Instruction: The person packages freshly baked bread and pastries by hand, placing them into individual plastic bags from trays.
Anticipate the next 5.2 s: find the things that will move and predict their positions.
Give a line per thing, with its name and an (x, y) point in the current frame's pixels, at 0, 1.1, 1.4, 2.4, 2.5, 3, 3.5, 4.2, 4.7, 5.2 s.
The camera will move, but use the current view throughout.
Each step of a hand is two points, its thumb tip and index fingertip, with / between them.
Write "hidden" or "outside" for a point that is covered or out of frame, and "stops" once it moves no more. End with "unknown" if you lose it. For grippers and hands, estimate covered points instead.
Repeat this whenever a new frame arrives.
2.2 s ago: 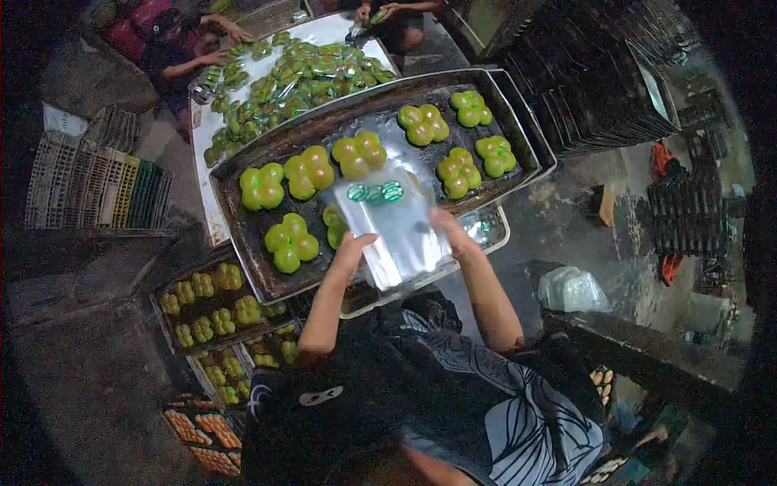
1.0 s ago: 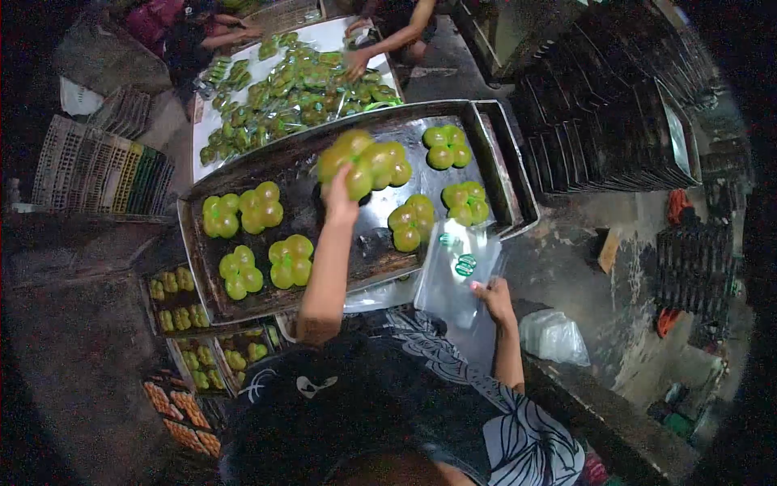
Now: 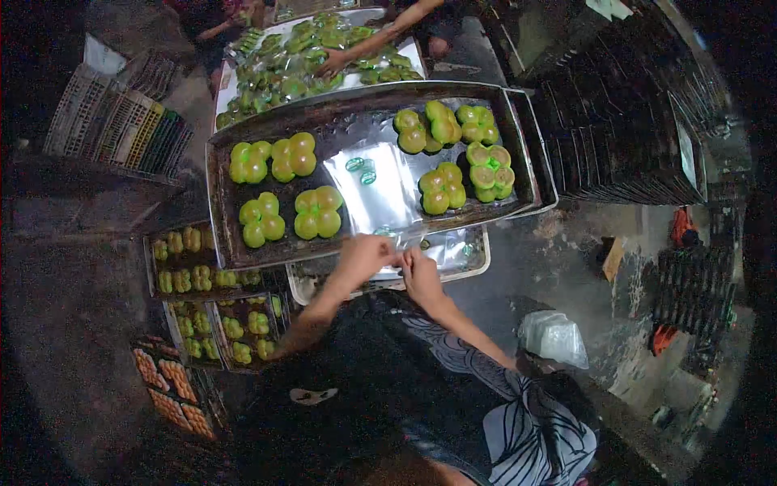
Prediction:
green clover-shaped bun: (261, 220) (261, 220) (261, 220) (261, 220) (258, 221) (242, 232) (343, 82) hidden hidden hidden
green clover-shaped bun: (318, 213) (258, 219) (296, 202) hidden hidden hidden hidden hidden hidden hidden
clear plastic bag with green logo: (386, 238) (211, 230) (285, 200) hidden hidden hidden hidden hidden hidden hidden
clear plastic bag with green logo: hidden hidden hidden (237, 249) (191, 271) (200, 229) (326, 90) hidden hidden hidden
clear plastic bag with green logo: hidden hidden hidden hidden hidden hidden hidden (362, 231) (388, 249) (396, 238)
left hand: (392, 254)/(389, 251) (214, 251)/(216, 225) (286, 207)/(315, 199) (237, 253)/(241, 243) (202, 279)/(203, 267) (196, 234)/(205, 210) (390, 248)/(381, 237) (364, 247)/(363, 238) (393, 237)/(393, 229) (404, 236)/(402, 234)
right hand: (395, 266)/(403, 263) (260, 259)/(240, 228) (323, 211)/(327, 175) (270, 245)/(276, 239) (261, 238)/(247, 213) (228, 248)/(222, 230) (313, 129)/(319, 112) (368, 246)/(374, 244) (402, 239)/(396, 231) (415, 262)/(403, 251)

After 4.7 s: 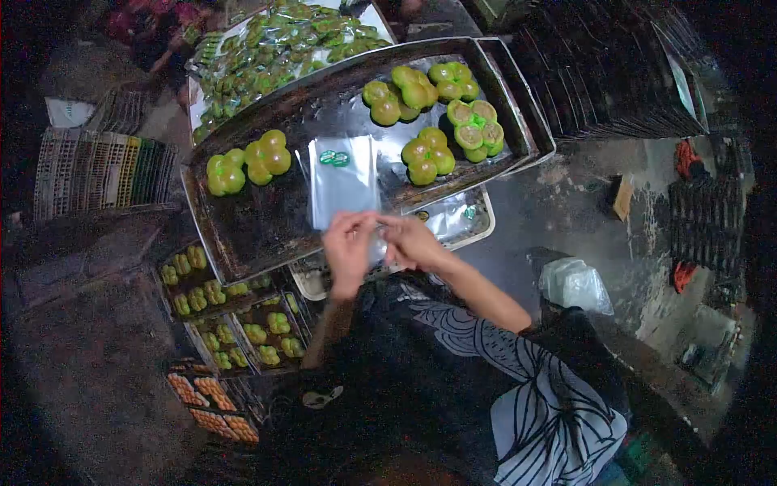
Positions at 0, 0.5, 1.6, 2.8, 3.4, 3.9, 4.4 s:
green clover-shaped bun: (414, 87) (414, 87) (414, 87) (414, 87) (309, 153) (270, 188) hidden
green clover-shaped bun: (427, 156) (427, 156) (281, 214) hidden hidden hidden hidden
clear plastic bag with green logo: (374, 237) (380, 224) (237, 199) hidden hidden hidden hidden
clear plastic bag with green logo: hidden hidden hidden (378, 197) (238, 200) (265, 187) hidden
left hand: (376, 224)/(375, 215) (385, 223)/(384, 220) (228, 231)/(241, 194) (383, 233)/(375, 209) (223, 220)/(229, 194) (253, 192)/(273, 173) (327, 192)/(302, 189)
right hand: (387, 223)/(381, 215) (406, 245)/(393, 235) (292, 266)/(280, 242) (422, 177)/(376, 166) (314, 182)/(303, 153) (293, 202)/(306, 165) (357, 179)/(384, 171)

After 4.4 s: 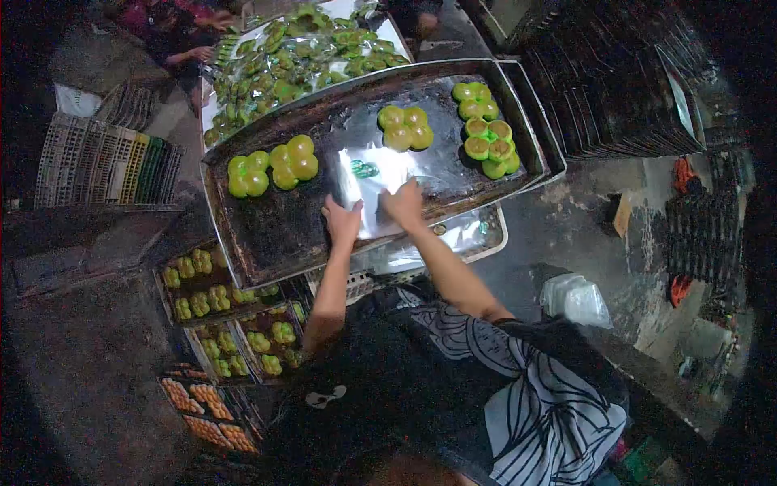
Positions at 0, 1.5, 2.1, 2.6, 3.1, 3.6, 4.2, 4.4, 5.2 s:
green clover-shaped bun: (294, 162) (294, 162) (294, 162) (294, 162) (294, 162) (274, 170) (303, 210) (328, 139) hidden
green clover-shaped bun: (404, 128) (404, 128) (308, 183) (342, 52) hidden hidden hidden hidden hidden
clear plastic bag with green logo: hidden (286, 193) (273, 182) (341, 55) hidden hidden hidden hidden hidden
clear plastic bag with green logo: hidden hidden hidden hidden (330, 154) (211, 253) (288, 202) (324, 136) hidden
left hand: (357, 201)/(331, 196) (296, 193)/(298, 182) (287, 198)/(297, 171) (379, 243)/(371, 231) (355, 214)/(348, 202) (208, 257)/(210, 242) (296, 213)/(307, 199) (384, 233)/(369, 213) (234, 232)/(233, 214)
right hand: (386, 190)/(412, 183) (365, 150)/(385, 123) (316, 214)/(316, 190) (326, 148)/(335, 131) (357, 169)/(346, 168) (267, 190)/(263, 160) (322, 209)/(326, 179) (324, 121)/(327, 109) (259, 206)/(251, 200)

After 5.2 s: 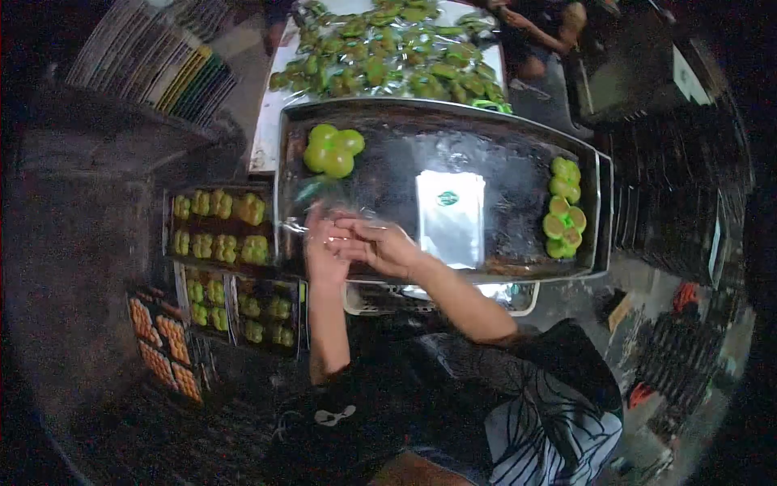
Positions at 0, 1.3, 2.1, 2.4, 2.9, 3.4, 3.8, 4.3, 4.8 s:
green clover-shaped bun: (333, 149) (371, 87) (315, 134) stops
green clover-shaped bun: (565, 179) (565, 179) (566, 178) (491, 177) (417, 219) hidden hidden hidden hidden
green clover-shaped bun: (563, 221) (563, 221) (563, 221) (563, 221) (563, 221) (563, 221) (563, 221) (557, 226) (504, 234)
clear plastic bag with green logo: (322, 213) (364, 85) (315, 139) stops
clear plastic bag with green logo: hidden (430, 238) (432, 199) (391, 189) (425, 221) hidden hidden hidden hidden
clear plastic bag with green logo: hidden hidden hidden hidden hidden (409, 234) (478, 291) (435, 236) (386, 218)
left hand: (322, 229)/(320, 202) (434, 284)/(434, 276) (436, 199)/(433, 185) (387, 201)/(388, 179) (426, 231)/(443, 217) (420, 283)/(425, 272) (478, 299)/(482, 290) (444, 252)/(445, 232) (405, 223)/(399, 202)
right hand: (361, 211)/(346, 194) (459, 236)/(471, 215) (537, 186)/(558, 171) (516, 204)/(528, 184) (457, 269)/(476, 234) (431, 302)/(430, 288) (485, 285)/(475, 275) (558, 242)/(571, 236) (504, 255)/(519, 234)

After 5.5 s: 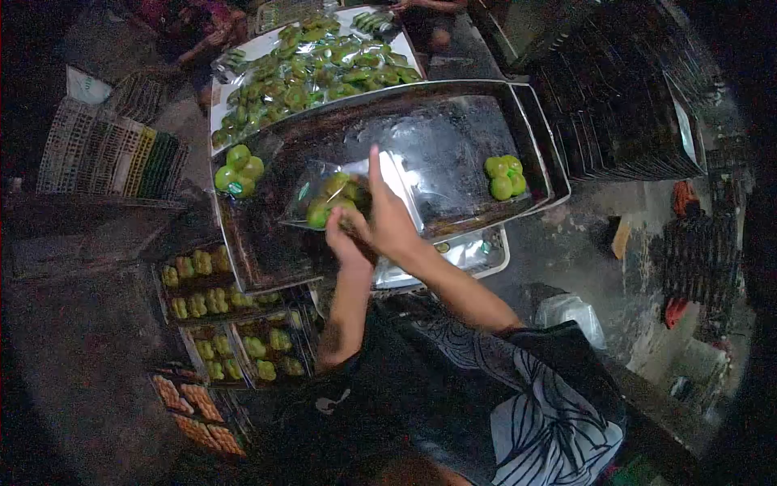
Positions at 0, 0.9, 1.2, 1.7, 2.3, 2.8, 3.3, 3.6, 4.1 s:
stack of clear plastic bags: (391, 194) (391, 194) (391, 194) (391, 194) (391, 194) (391, 194) (375, 200) (320, 206) (285, 416)
green clover-shaped bun: (238, 171) (238, 171) (238, 171) (238, 171) (238, 171) (220, 69) hidden hidden hidden
green clover-shaped bun: (505, 176) (505, 176) (505, 176) (362, 207) (300, 82) hidden hidden hidden hidden
clear plastic bag with green logo: (238, 175) (238, 175) (238, 175) (238, 175) (238, 175) (214, 72) hidden hidden hidden
clear plastic bag with green logo: hidden (407, 218) (372, 208) (318, 184) (271, 95) hidden hidden hidden hidden
metal baking tray of green buns: (212, 283) (212, 283) (212, 283) (212, 283) (212, 283) (212, 283) (212, 283) (212, 283) (200, 297)
left hand: (333, 208)/(346, 190) (431, 245)/(425, 225) (380, 209)/(379, 199) (328, 211)/(325, 182) (284, 256)/(295, 242) (227, 314)/(236, 302) (289, 374)/(294, 361) (280, 422)/(276, 410) (296, 428)/(298, 423)
right hand: (352, 213)/(386, 153) (438, 204)/(420, 202) (455, 209)/(464, 185) (377, 231)/(407, 165) (258, 120)/(258, 97) (236, 72)/(234, 50) (384, 200)/(407, 184) (332, 226)/(333, 216) (236, 360)/(245, 343)

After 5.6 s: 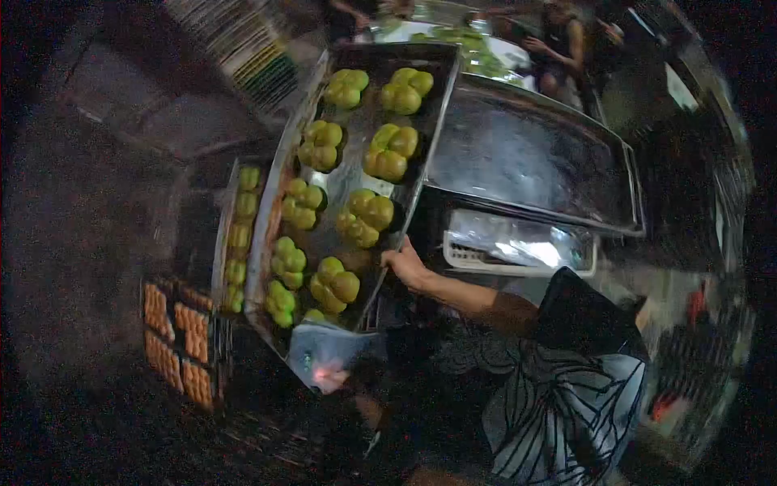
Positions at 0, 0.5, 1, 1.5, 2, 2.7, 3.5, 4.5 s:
stack of clear plastic bags: (330, 355) (442, 255) (513, 203) (520, 179) (522, 189) (617, 231) (577, 196) (577, 196)
clear plastic bag with green logo: hidden hidden hidden hidden hidden hidden (604, 222) (534, 166)
metal baking tray of green buns: (352, 194) (498, 213) (535, 178) (544, 180) stops
green clover-shaped bun: (365, 217) (553, 271) (599, 227) (613, 197) (612, 200) (604, 199) (578, 166) (573, 160)
left hand: (325, 363)/(322, 352) (409, 262)/(398, 251) (490, 213)/(482, 202) (506, 175)/(497, 175) (507, 190)/(502, 185) (592, 201)/(576, 194) (603, 236)/(600, 231) (544, 180)/(524, 165)
right hand: (381, 257)/(386, 244) (521, 295)/(516, 285) (576, 248)/(569, 245) (598, 222)/(590, 236) (597, 223)/(588, 233) (622, 239)/(620, 238) (607, 249)/(606, 244) (586, 193)/(591, 175)

